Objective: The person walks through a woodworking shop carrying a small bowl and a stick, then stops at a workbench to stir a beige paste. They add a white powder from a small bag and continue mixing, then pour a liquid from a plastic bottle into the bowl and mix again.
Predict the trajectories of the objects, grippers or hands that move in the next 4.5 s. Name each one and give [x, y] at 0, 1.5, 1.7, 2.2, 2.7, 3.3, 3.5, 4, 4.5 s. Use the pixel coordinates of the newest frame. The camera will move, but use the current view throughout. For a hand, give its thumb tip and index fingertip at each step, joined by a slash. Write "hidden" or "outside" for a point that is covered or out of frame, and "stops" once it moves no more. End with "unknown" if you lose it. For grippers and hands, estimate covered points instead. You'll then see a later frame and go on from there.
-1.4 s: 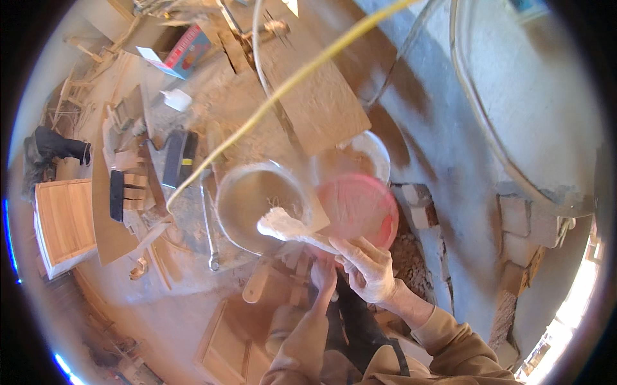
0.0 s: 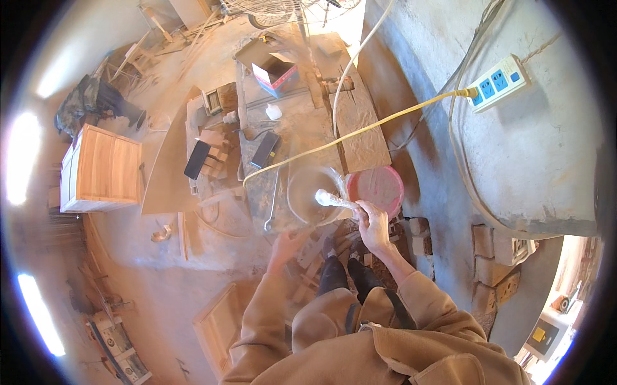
wooden-handled putty knife: [301, 227] [308, 221] [310, 221] [315, 221] [317, 218] [321, 217] stops
left hand: [305, 232]/[298, 238] [307, 241]/[302, 226] [308, 237]/[301, 228] [321, 240]/[312, 231] [324, 236]/[316, 228] [326, 231]/[319, 223] [335, 231]/[323, 222] [324, 229]/[316, 223] [322, 230]/[317, 224]
right hand: [359, 211]/[357, 205] [359, 198]/[357, 198] [357, 198]/[355, 200] [354, 204]/[349, 209] [356, 205]/[351, 213] [363, 205]/[359, 214] stops

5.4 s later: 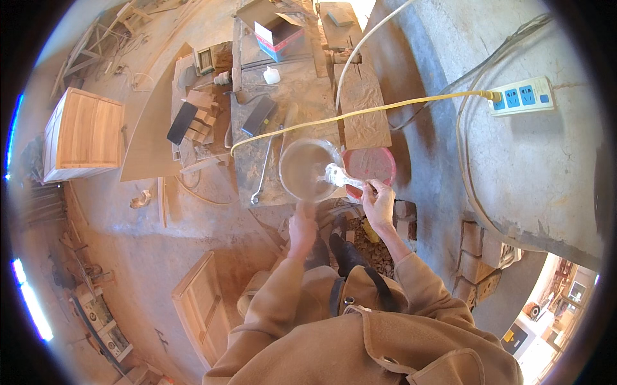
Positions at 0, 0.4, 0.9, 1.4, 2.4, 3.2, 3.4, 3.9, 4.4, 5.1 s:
right hand: [366, 182]/[363, 184] [357, 195]/[346, 180] [356, 200]/[341, 182] [361, 199]/[346, 184] [358, 190]/[352, 180] [357, 188]/[356, 184] [356, 189]/[356, 184] [361, 184]/[358, 180] [361, 181]/[356, 183] [372, 176]/[366, 179]

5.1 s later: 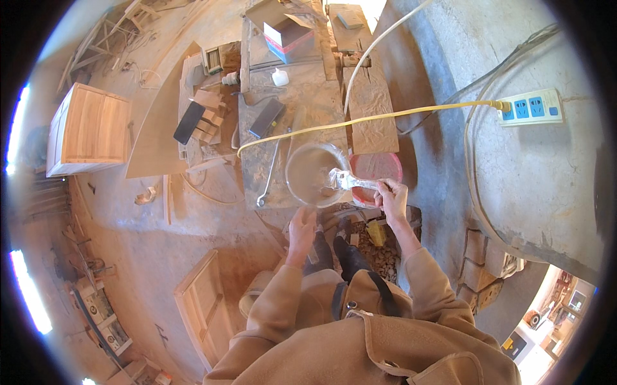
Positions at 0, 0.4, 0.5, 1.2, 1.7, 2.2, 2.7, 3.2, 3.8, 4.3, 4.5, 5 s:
small round mixing bucket: [317, 174] [317, 174] [317, 174] [317, 174] [317, 174] [317, 174] [317, 174] [317, 174] [318, 174] [313, 200] [289, 222] [218, 248]
white-coated paintbrush: [355, 182] [353, 183] [353, 183] [357, 183] [355, 183] [361, 176] [356, 177] [359, 179] [364, 180] [350, 200] [326, 219] [238, 240]
wooden-handled putty knife: [317, 199] [319, 199] [319, 199] [317, 200] [319, 195] [319, 195] [325, 195] [327, 204] [331, 206] [332, 230] [318, 248] [255, 262]
left hand: [314, 214]/[315, 211] [320, 215]/[321, 212] [319, 214]/[320, 211] [312, 218]/[314, 215] [317, 211]/[317, 209] [314, 209]/[312, 207] [326, 206]/[320, 209] [323, 200]/[327, 202] [326, 200]/[331, 200] [328, 225]/[333, 224] [311, 243]/[317, 241] [245, 258]/[254, 255]
right hand: [378, 182]/[373, 185] [377, 182]/[373, 187] [378, 183]/[374, 189] [379, 185]/[377, 191] [379, 187]/[375, 191] [386, 184]/[383, 190] [382, 180]/[377, 182] [385, 184]/[380, 185] [388, 187]/[384, 188] [381, 197]/[376, 201] [360, 207]/[356, 213] [268, 221]/[269, 229]

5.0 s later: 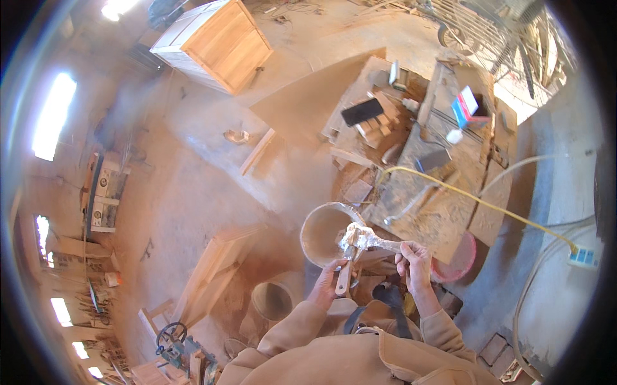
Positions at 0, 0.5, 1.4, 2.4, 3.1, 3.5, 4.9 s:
small round mixing bucket: [333, 235] [241, 168] [185, 136] [191, 161] [193, 138] [199, 122] [273, 148]
white-coated paintbrush: [374, 242] [233, 150] [174, 108] [247, 136] [242, 136] stops
wooden-handled putty knife: [347, 267] [256, 193] [194, 150] [189, 180] [189, 159] [190, 127] [256, 161]
left hand: [343, 258]/[349, 260] [253, 189]/[258, 191] [192, 148]/[197, 149] [190, 177]/[194, 180] [187, 156]/[191, 159] [195, 139]/[199, 143] [256, 149]/[260, 161]
right hand: [404, 242]/[397, 248] [271, 153]/[268, 160] [194, 108]/[193, 112] [257, 145]/[257, 150] [201, 151]/[208, 150] [176, 135]/[189, 129] [240, 162]/[255, 165]

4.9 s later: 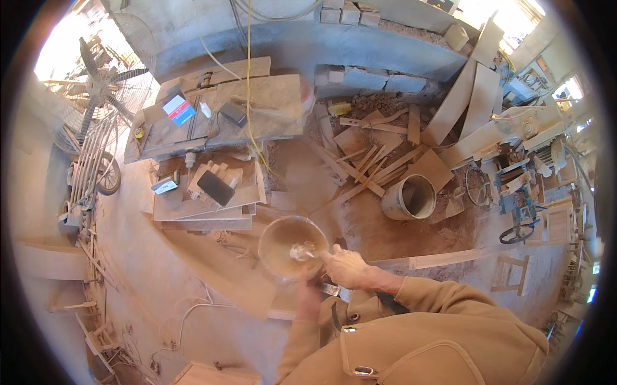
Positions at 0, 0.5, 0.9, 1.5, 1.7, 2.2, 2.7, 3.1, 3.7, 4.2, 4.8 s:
small round mixing bucket: [293, 248] [289, 195] [285, 123] [272, 112] [273, 112] [286, 119] [284, 114] stops
wooden-handled putty knife: [317, 254] [309, 199] [302, 119] [287, 99] [282, 98] [292, 107] [291, 106] [285, 97] [286, 101] [295, 105] [291, 99]
left hand: [305, 267]/[314, 260] [295, 214]/[306, 211] [291, 135]/[300, 137] [282, 119]/[284, 125] [279, 125]/[281, 130] [289, 135]/[287, 135] [291, 133]/[290, 132] [291, 129]/[294, 130] [294, 132]/[297, 133] [295, 136]/[297, 137] [292, 131]/[295, 133]
right hand: [329, 269]/[321, 254] [326, 208]/[315, 199] [318, 122]/[309, 119] [301, 99]/[293, 98] [295, 98]/[287, 96] [305, 106]/[299, 105] [305, 105]/[296, 106] [303, 92]/[289, 94] [302, 97]/[292, 100] [314, 100]/[299, 103] [311, 93]/[299, 94]

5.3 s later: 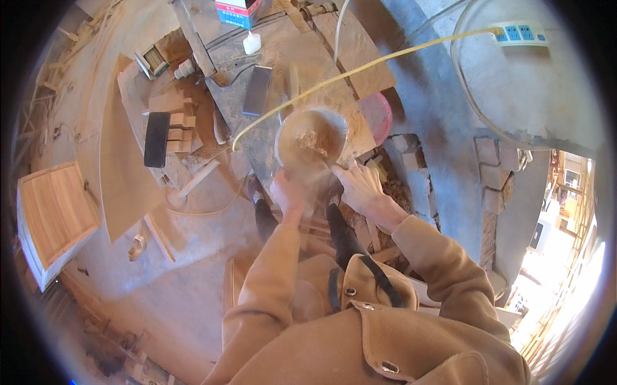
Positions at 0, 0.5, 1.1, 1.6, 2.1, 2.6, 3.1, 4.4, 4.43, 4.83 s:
right hand: [347, 187]/[334, 167] [341, 182]/[332, 166] [341, 171]/[338, 157] [339, 192]/[327, 169] [345, 187]/[330, 163] [339, 189]/[326, 170] [336, 187]/[328, 171] [337, 178]/[334, 165] stops

